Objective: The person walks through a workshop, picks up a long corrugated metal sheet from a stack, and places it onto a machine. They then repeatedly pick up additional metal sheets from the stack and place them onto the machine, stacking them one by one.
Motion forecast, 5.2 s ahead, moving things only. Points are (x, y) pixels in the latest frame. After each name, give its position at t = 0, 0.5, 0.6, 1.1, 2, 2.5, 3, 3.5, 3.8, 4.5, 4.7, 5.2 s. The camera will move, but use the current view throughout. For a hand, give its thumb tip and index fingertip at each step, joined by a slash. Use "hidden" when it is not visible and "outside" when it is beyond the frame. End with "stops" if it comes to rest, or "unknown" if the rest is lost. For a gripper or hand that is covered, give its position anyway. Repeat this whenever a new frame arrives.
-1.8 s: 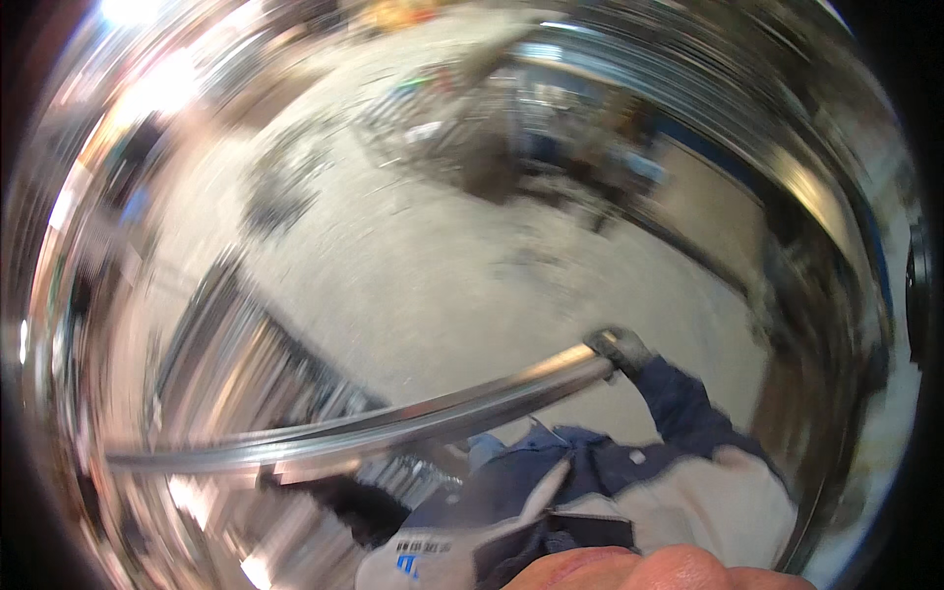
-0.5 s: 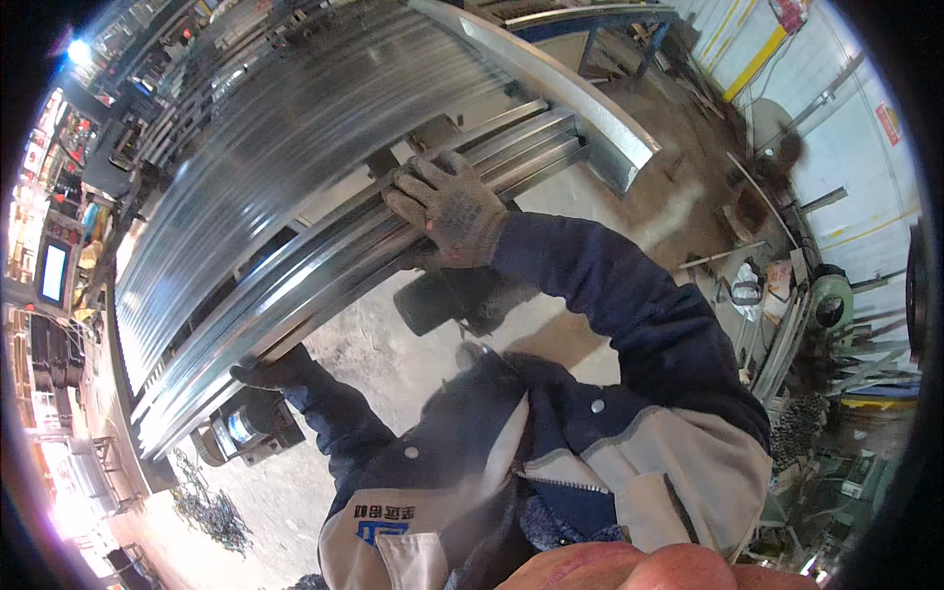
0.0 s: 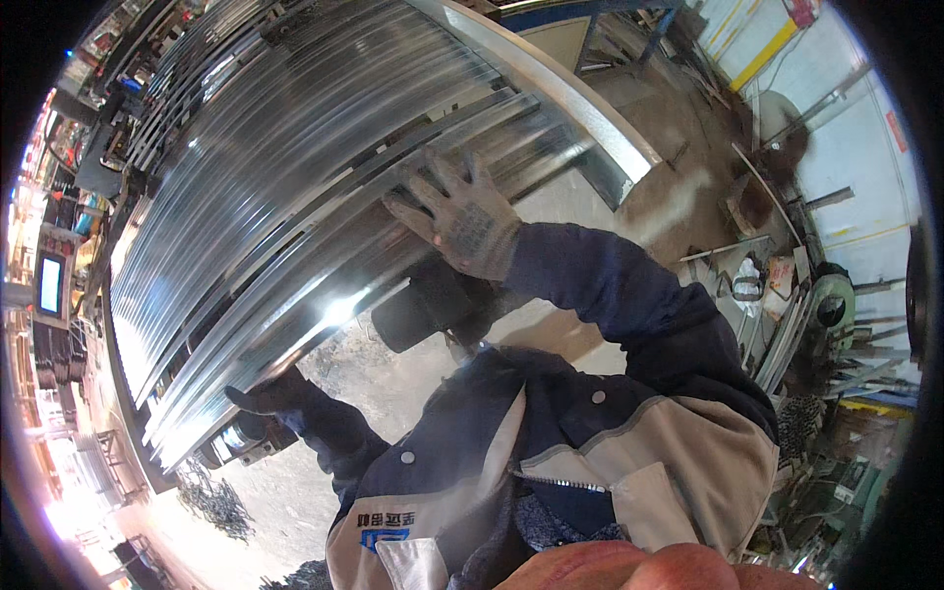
bundle of long metal tubes: (332, 276) (328, 260) (330, 263) (338, 269) (318, 244) (341, 277) hidden hidden hidden hidden hidden hidden
left hand: (243, 371)/(222, 367) (239, 375)/(238, 332) (236, 377)/(238, 330) (241, 380)/(244, 337) (241, 357)/(247, 315) (237, 383)/(249, 348) (251, 353)/(262, 320) (379, 470)/(385, 456) (409, 498)/(414, 482) (391, 568)/(395, 556) (387, 569)/(390, 558) outside
right hand: (420, 243)/(391, 197) (438, 271)/(409, 207) (435, 267)/(414, 209) (443, 256)/(412, 219) (416, 156)/(411, 124) (460, 249)/(435, 232) (387, 347)/(360, 330) (383, 333)/(355, 315) (297, 390)/(269, 382) (303, 481)/(286, 474) (326, 515)/(313, 501) (290, 561)/(288, 548)

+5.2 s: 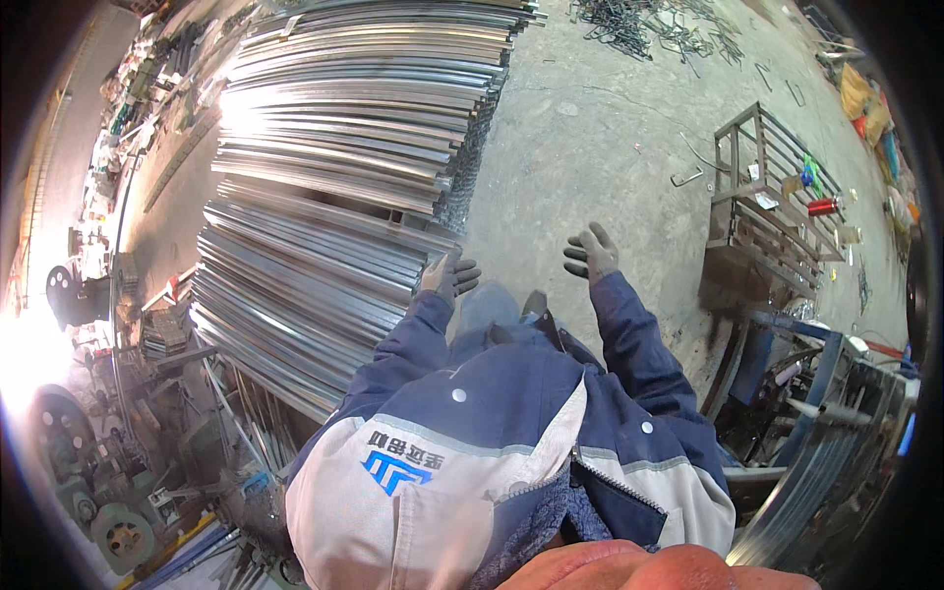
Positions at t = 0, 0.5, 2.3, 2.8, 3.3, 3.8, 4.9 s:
bundle of long metal tubes: hidden hidden (434, 128) (438, 159) (422, 174) (554, 425) outside
left hand: (454, 251)/(461, 255) (430, 116)/(437, 128) (480, 133)/(496, 137) (434, 149)/(448, 154) (400, 150)/(408, 152) (594, 327)/(610, 283) outside
right hand: (583, 234)/(593, 226) (502, 94)/(524, 98) (589, 172)/(587, 185) (633, 280)/(627, 291) (596, 355)/(596, 351) (577, 522)/(582, 513) outside

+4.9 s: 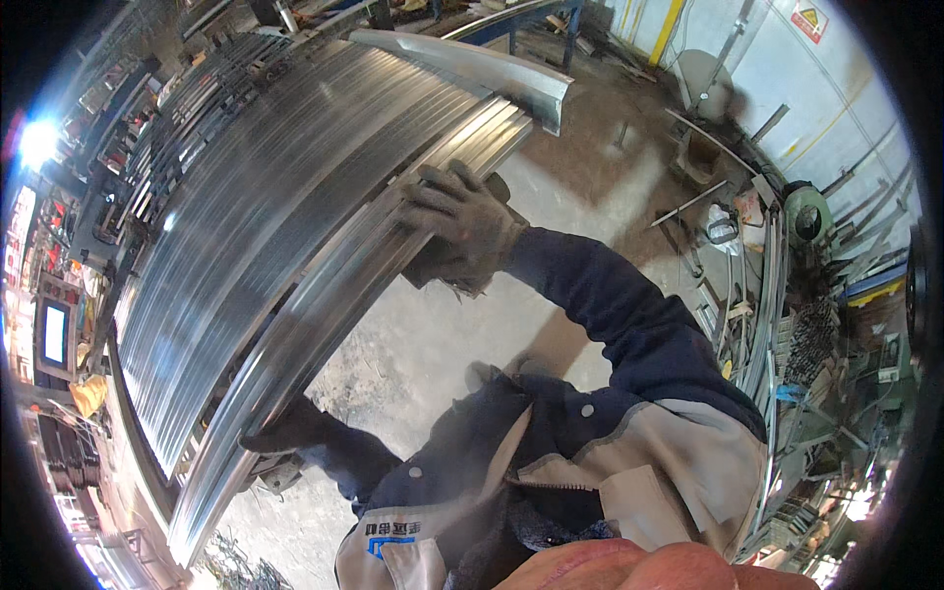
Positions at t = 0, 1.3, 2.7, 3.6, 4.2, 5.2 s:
bundle of long metal tubes: (327, 299) (291, 343) (310, 336) (302, 353) (293, 354) (353, 313)
left hand: (242, 435)/(234, 398) (255, 438)/(247, 382) (259, 412)/(260, 394) (257, 423)/(254, 367) (260, 418)/(255, 367) (251, 451)/(242, 427)
right hand: (435, 268)/(405, 212) (414, 231)/(378, 201) (432, 257)/(386, 210) (432, 254)/(384, 215) (425, 262)/(386, 215) (415, 273)/(395, 248)

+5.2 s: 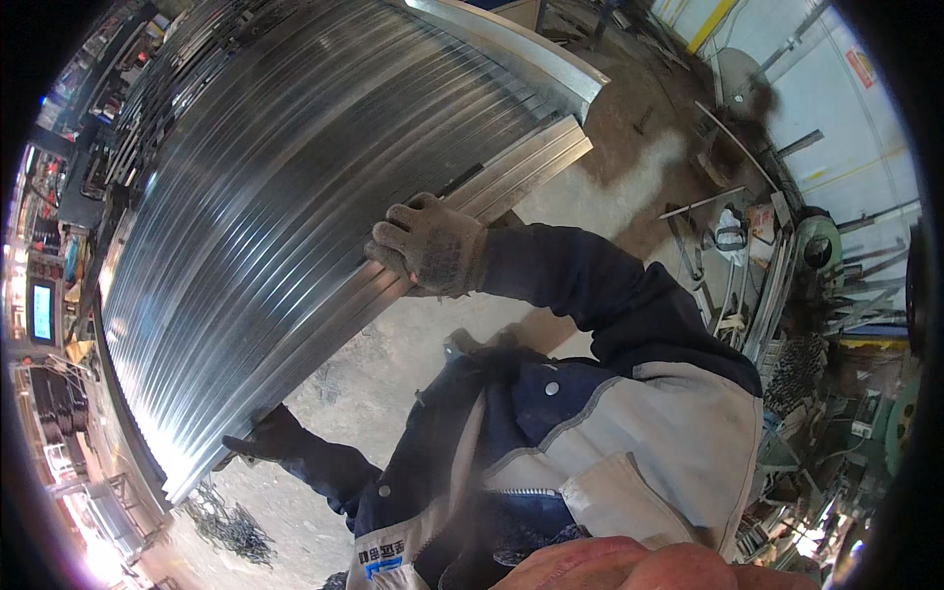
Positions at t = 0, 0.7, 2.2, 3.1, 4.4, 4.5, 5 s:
bundle of long metal tubes: (332, 307) (350, 293) (358, 287) (362, 278) (349, 279) (350, 284) (352, 291)
left hand: (231, 434)/(222, 405) (251, 398)/(232, 406) (259, 394)/(257, 400) (276, 376)/(252, 370) (241, 388)/(255, 367) (236, 395)/(246, 372) (258, 398)/(256, 395)
right hand: (398, 281)/(378, 251) (392, 296)/(381, 277) (406, 289)/(382, 256) (393, 293)/(386, 269) (398, 277)/(385, 253) (402, 276)/(390, 259) (401, 276)/(401, 269)

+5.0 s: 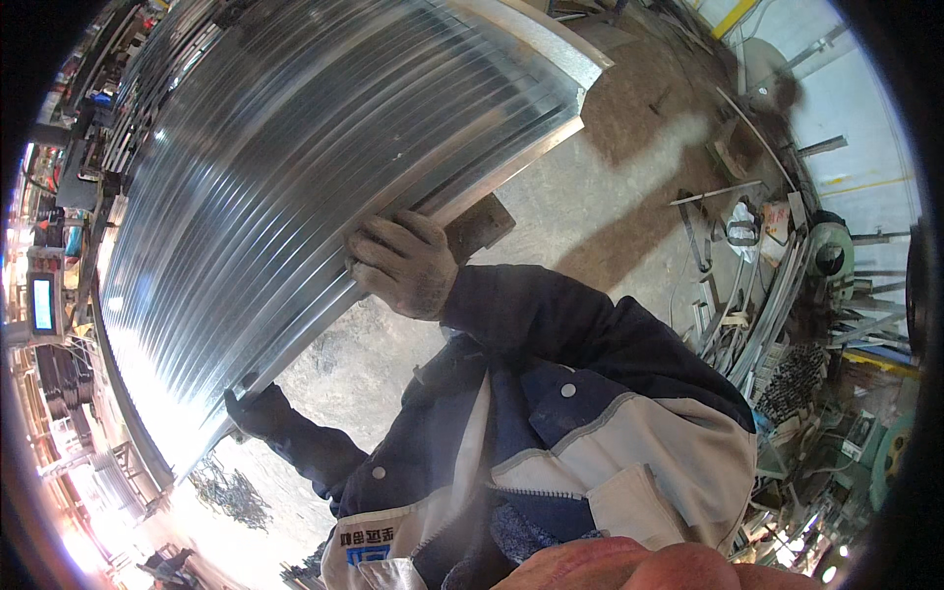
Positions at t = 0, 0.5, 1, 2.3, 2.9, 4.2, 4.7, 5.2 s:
bundle of long metal tubes: (325, 283) (323, 287) (322, 285) (248, 311) (226, 345) (199, 372) stops
left hand: (240, 384)/(239, 380) (226, 390)/(238, 374) (235, 378)/(238, 369) (239, 337)/(242, 296) (251, 333)/(272, 294) (261, 365)/(204, 341) (253, 363)/(202, 337) (260, 355)/(206, 329)
right hand: (364, 277)/(361, 272) (361, 279)/(360, 273) (371, 283)/(363, 271) (298, 337)/(253, 328) (288, 301)/(240, 306) (280, 325)/(235, 325) (268, 330)/(231, 324) (271, 447)/(257, 442)

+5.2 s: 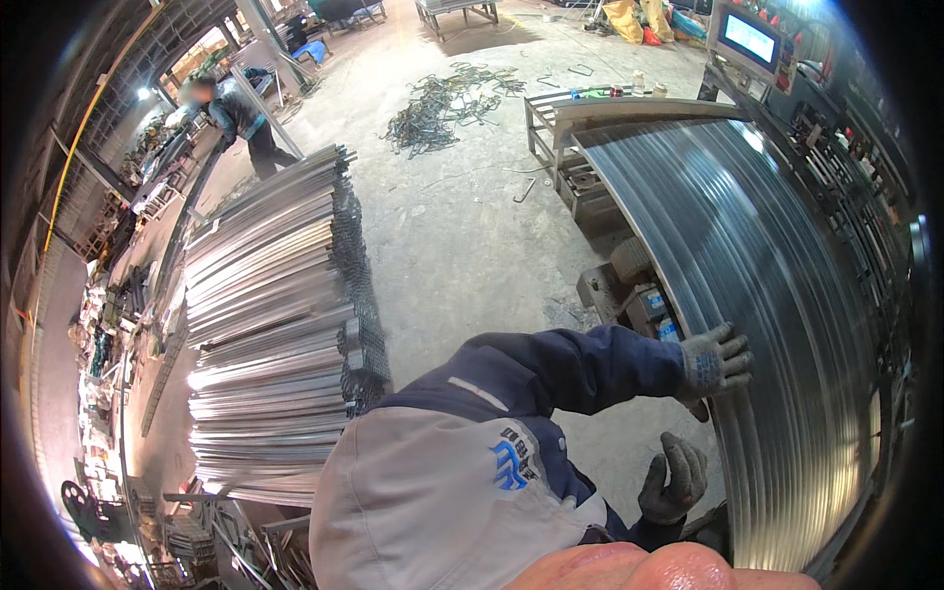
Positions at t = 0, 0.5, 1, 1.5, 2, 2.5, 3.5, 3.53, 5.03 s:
bundle of long metal tubes: (705, 317) (651, 227) hidden hidden hidden hidden hidden hidden hidden
left hand: (701, 419)/(747, 374) (555, 287)/(580, 252) (464, 234)/(472, 226) (403, 185)/(396, 196) (426, 111)/(424, 118) (459, 78)/(458, 83) (517, 42)/(514, 46) (519, 42)/(516, 46) (656, 46)/(656, 48)
right hand: (661, 455)/(671, 439) (549, 333)/(550, 335) (496, 273)/(498, 271) (495, 168)/(497, 173) (515, 138)/(513, 143) (522, 108)/(520, 112) (558, 62)/(556, 65) (560, 62)/(558, 64) (658, 59)/(656, 63)

